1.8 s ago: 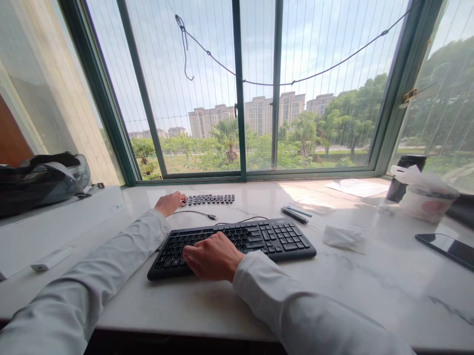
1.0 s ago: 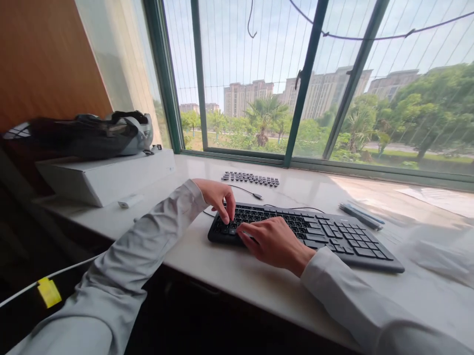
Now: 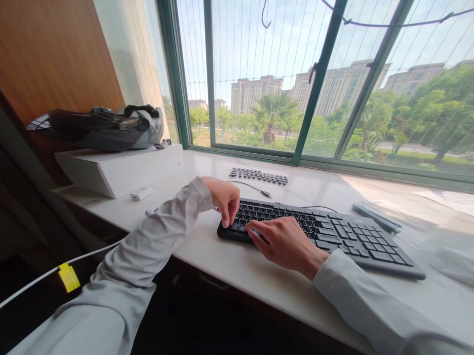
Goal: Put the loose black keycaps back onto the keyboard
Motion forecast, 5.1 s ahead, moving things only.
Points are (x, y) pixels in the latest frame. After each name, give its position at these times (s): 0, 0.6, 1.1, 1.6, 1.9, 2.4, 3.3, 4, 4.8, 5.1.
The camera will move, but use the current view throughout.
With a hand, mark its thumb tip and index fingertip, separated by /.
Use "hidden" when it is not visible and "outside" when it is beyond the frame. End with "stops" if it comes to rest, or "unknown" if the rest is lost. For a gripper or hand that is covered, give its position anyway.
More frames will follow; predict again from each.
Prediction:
left hand: (227, 229)/(233, 226) (228, 227)/(232, 226) (229, 229)/(229, 225) (230, 224)/(229, 223) (227, 225)/(227, 223) (228, 226)/(226, 220) (228, 228)/(227, 215) (228, 226)/(226, 216) (233, 213)/(227, 203) (237, 189)/(229, 185)
right hand: (253, 232)/(251, 234) (253, 232)/(251, 232) (254, 233)/(251, 232) (255, 233)/(251, 231) (254, 233)/(250, 230) (254, 233)/(250, 231) (253, 235)/(245, 227) stops

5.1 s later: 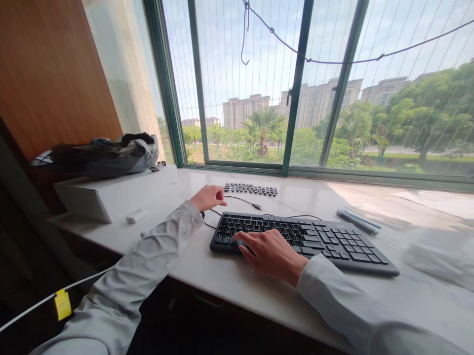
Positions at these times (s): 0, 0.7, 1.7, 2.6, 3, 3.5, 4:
black keycap: hidden hidden hidden (277, 191) (278, 191) (289, 208) (289, 212)
left hand: (229, 205)/(221, 201) (219, 201)/(214, 200) (238, 192)/(231, 191) (276, 197)/(275, 193) (279, 196)/(279, 194) (289, 211)/(290, 208) (291, 219)/(291, 210)
right hand: (243, 247)/(236, 240) (245, 243)/(241, 236) (312, 213)/(313, 211) (309, 215)/(306, 213) (308, 214)/(305, 211) (307, 209)/(310, 211) (296, 209)/(298, 212)

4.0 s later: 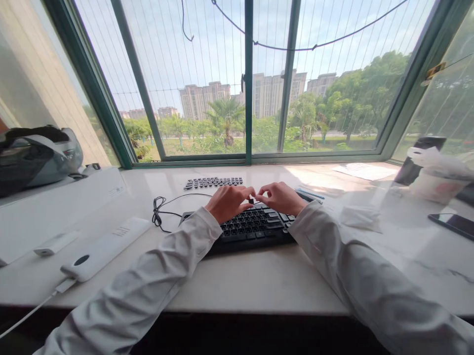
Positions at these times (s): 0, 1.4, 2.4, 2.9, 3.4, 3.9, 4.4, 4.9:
black keycap: (251, 200) (260, 228) (261, 229) (260, 228) (260, 229) (254, 233) (247, 237) (247, 237)
left hand: (253, 207)/(252, 198) (257, 228)/(262, 229) (257, 231)/(247, 232) (258, 231)/(248, 232) (259, 233)/(246, 232) (260, 233)/(249, 233) (238, 198)/(233, 200) (226, 201)/(218, 201)
right hand: (256, 196)/(260, 199) (264, 231)/(263, 225) (263, 231)/(264, 227) (263, 231)/(265, 227) (264, 230)/(266, 226) (264, 231)/(264, 226) (260, 229)/(264, 223) (250, 195)/(254, 193)

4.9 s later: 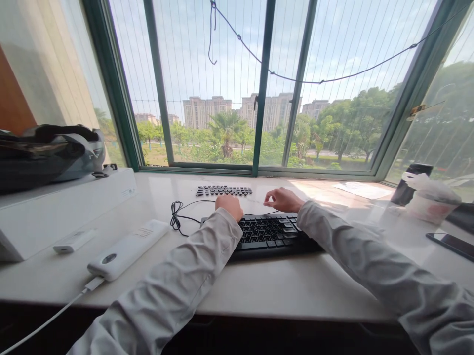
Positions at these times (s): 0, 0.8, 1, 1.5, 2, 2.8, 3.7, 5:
black keycap: hidden (245, 194) (245, 195) (262, 208) (272, 234) stops
left hand: (242, 209)/(234, 208) (241, 207)/(236, 208) (242, 207)/(236, 207) (244, 205)/(238, 204) (250, 204)/(243, 206) (256, 210)/(248, 215) (275, 236)/(269, 234) (272, 232)/(264, 230)
right hand: (264, 205)/(267, 203) (244, 193)/(246, 190) (244, 195)/(246, 191) (263, 210)/(262, 207) (276, 236)/(272, 232) (275, 239)/(272, 236) (277, 238)/(275, 236) (283, 231)/(276, 234)

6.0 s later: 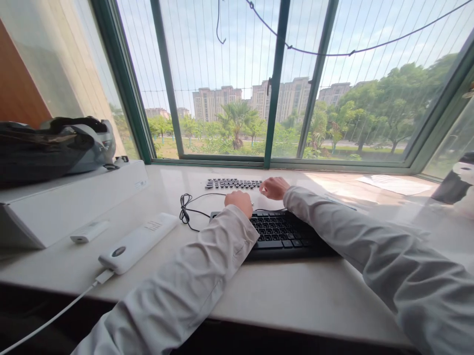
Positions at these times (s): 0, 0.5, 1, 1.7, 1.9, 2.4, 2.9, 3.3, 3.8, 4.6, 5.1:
black keycap: hidden (252, 187) (266, 193) (282, 233) (282, 234) (284, 232) (283, 233) stops
left hand: (249, 205)/(245, 204) (251, 204)/(245, 202) (263, 206)/(254, 207) (285, 232)/(275, 234) (285, 235)/(276, 235) (285, 233)/(278, 232) (286, 235)/(279, 235) stops
right hand: (263, 192)/(262, 191) (251, 189)/(252, 186) (266, 196)/(267, 191) (286, 238)/(281, 231) (286, 238)/(281, 232) (288, 234)/(282, 231) (287, 234)/(283, 234) (287, 238)/(281, 233) (288, 236)/(282, 233) (288, 236)/(282, 233) (292, 239)/(289, 242)

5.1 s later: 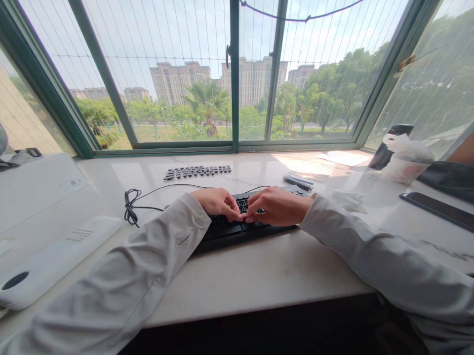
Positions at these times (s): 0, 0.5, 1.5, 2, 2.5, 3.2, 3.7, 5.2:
black keycap: hidden hidden hidden hidden (213, 173) (224, 187) (235, 215) (236, 221)
left hand: (245, 221)/(237, 220) (243, 224)/(234, 219) (224, 197)/(221, 193) unknown
right hand: (250, 221)/(248, 224) (253, 223)/(257, 229) (251, 220)/(263, 224) (230, 179)/(237, 181) (213, 175)/(214, 172) (227, 186)/(229, 184) (241, 213)/(239, 213) (240, 222)/(239, 219)

